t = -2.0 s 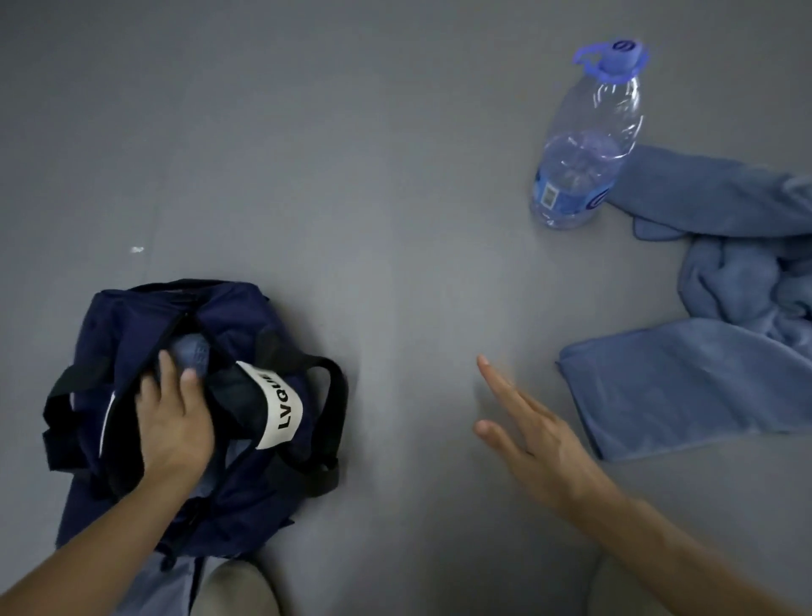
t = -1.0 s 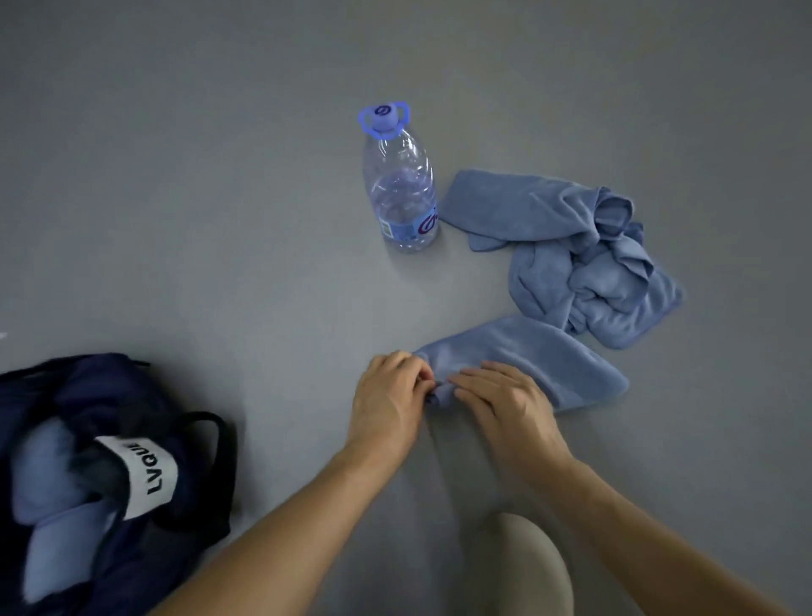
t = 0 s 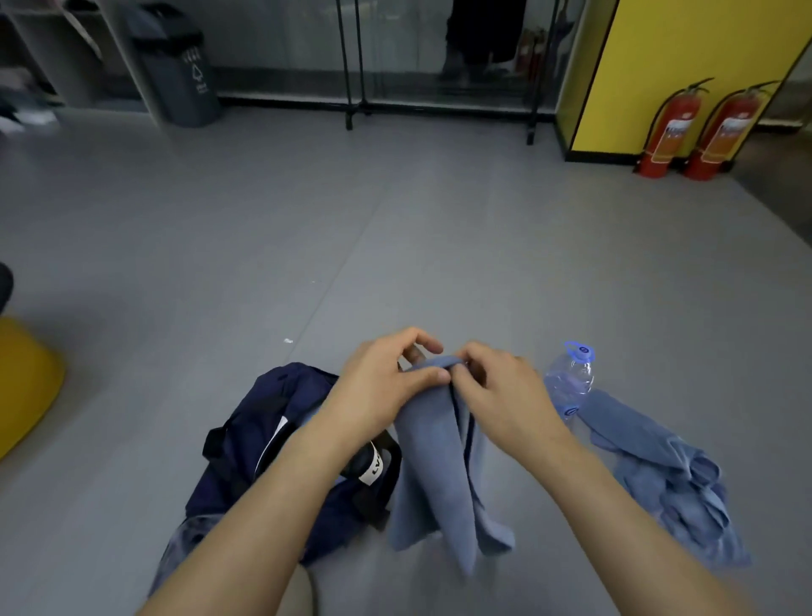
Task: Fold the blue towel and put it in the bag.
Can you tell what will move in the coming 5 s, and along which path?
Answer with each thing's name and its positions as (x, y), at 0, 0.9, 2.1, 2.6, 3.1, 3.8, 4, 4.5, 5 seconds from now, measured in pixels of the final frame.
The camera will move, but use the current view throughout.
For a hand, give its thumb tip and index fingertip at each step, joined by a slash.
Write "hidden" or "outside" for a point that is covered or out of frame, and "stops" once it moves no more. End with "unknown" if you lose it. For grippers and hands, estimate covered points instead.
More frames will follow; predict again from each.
blue towel: (444, 464) (419, 434) (469, 446) (483, 392) (503, 323) (465, 484) (465, 495) (464, 474) (463, 465)
left hand: (449, 368)/(443, 353) (425, 340)/(434, 344) (381, 389)/(390, 393) (398, 302)/(397, 310) (401, 286)/(400, 290) outside/(377, 604) outside/(394, 609) (435, 383)/(435, 369) (430, 376)/(428, 369)
right hand: (458, 367)/(463, 379) (445, 354)/(440, 350) (551, 380)/(531, 379) (590, 303)/(579, 304) (631, 294)/(619, 294) outside (515, 610)/outside (496, 389)/(499, 380) (503, 385)/(504, 377)

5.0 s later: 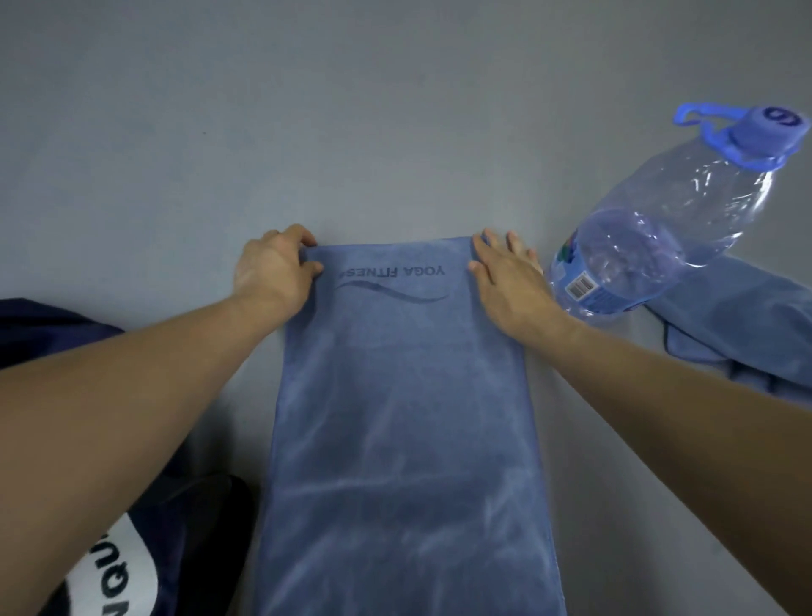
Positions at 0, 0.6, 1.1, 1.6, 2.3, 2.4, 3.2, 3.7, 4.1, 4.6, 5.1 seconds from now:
blue towel: (409, 425) (411, 594) outside outside (443, 574) (439, 564) (435, 581) (423, 598) (434, 578) (431, 580) (426, 583)
left hand: (315, 263)/(309, 249) (229, 370)/(240, 367) outside outside/(349, 538) (371, 467)/(369, 410) (346, 442)/(360, 406) (277, 469)/(284, 462) outside (427, 599)/(422, 516) (384, 570)/(367, 490) (383, 571)/(367, 492)
right hand: (476, 260)/(477, 239) (566, 378)/(553, 369) outside outside/(442, 568) (525, 502)/(520, 428) (531, 479)/(518, 422) (602, 505)/(590, 498) outside outside/(474, 539) (504, 605)/(506, 514) (502, 609)/(504, 517)

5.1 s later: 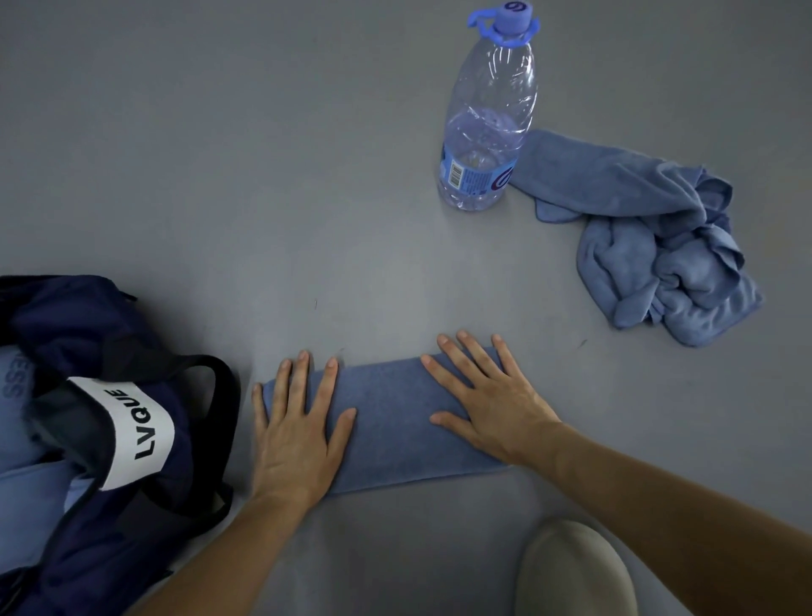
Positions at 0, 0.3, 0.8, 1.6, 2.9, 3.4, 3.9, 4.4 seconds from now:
blue towel: (387, 423) (397, 423) (390, 399) (392, 405) (383, 366) (380, 357) (379, 351) (381, 350)
left hand: (347, 409)/(327, 364) (313, 396)/(312, 374) (290, 386)/(289, 373) (368, 406)/(333, 369) (405, 436)/(405, 413) (392, 409)/(365, 369) (383, 418)/(383, 380) (384, 430)/(381, 377)
right hand: (435, 410)/(433, 358) (460, 377)/(449, 348) (473, 357)/(466, 352) (465, 441)/(443, 412) (422, 450)/(416, 441) (409, 402)/(418, 378) (402, 450)/(399, 382) (415, 420)/(401, 387)

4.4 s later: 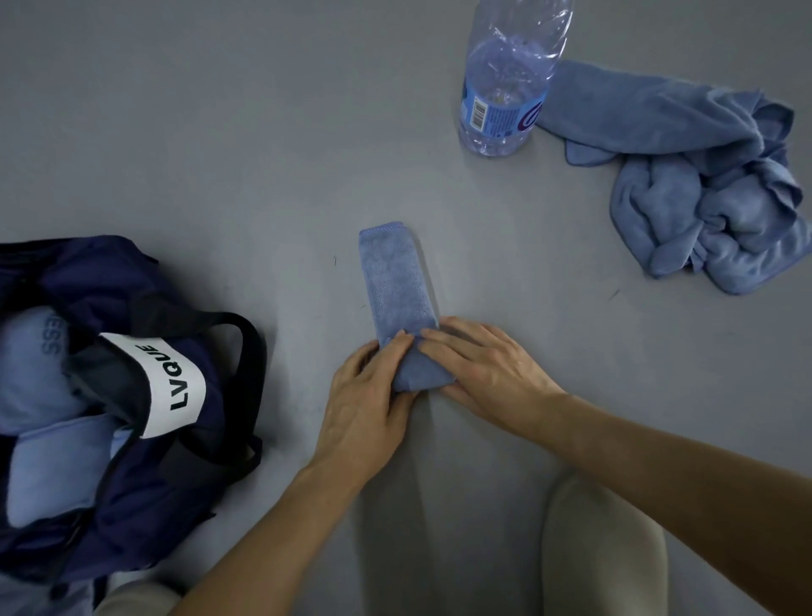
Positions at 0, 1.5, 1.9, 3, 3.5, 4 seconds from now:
blue towel: (403, 305) (394, 327) (367, 335) hidden hidden hidden
left hand: (409, 384)/(404, 332) (404, 359)/(395, 335) (373, 314)/(373, 308) unknown
right hand: (440, 374)/(424, 342) (399, 358)/(404, 337) (373, 324)/(375, 334) unknown

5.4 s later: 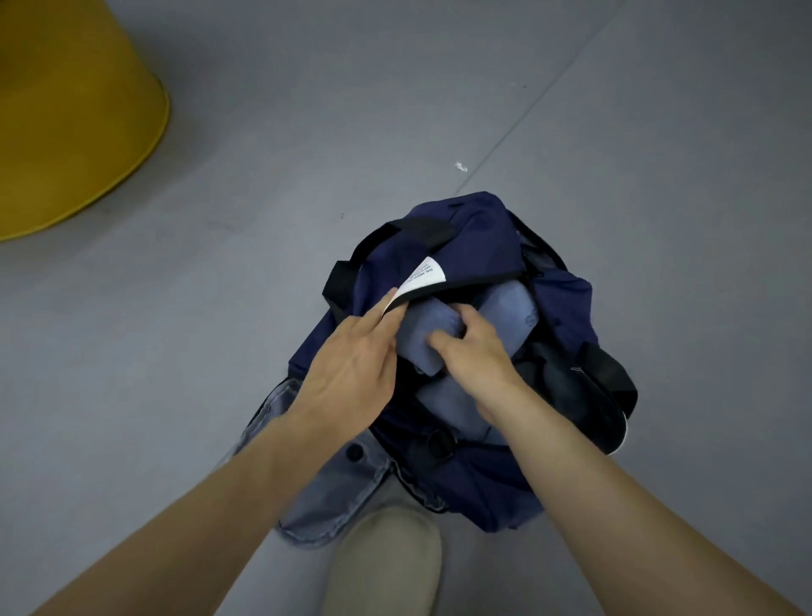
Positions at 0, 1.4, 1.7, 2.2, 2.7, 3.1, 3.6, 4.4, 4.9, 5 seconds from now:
blue towel: (428, 333) (409, 354) stops
left hand: (382, 344)/(407, 295) outside outside outside unknown
right hand: (434, 334)/(437, 308) outside outside outside outside unknown

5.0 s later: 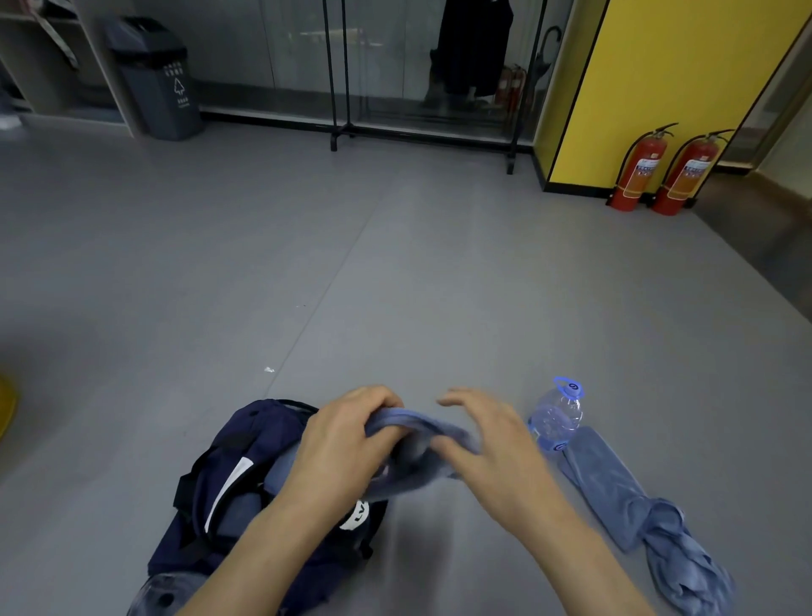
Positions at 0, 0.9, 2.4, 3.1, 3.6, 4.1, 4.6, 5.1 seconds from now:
blue towel: (412, 451) (398, 470) (462, 477) (515, 375) (481, 511) (466, 515) (459, 509) (457, 499)
left hand: (401, 418)/(398, 423) (381, 397)/(392, 387) (375, 411)/(377, 420) (402, 341)/(408, 346) (396, 595)/(385, 588) (420, 585)/(418, 583) (430, 426)/(436, 408) (421, 416)/(421, 415)
right hand: (441, 437)/(435, 411) (439, 400)/(432, 405) (566, 409)/(566, 431) (625, 359)/(617, 377) outside (496, 556)/(493, 562) (491, 431)/(488, 419) (471, 428)/(467, 419)

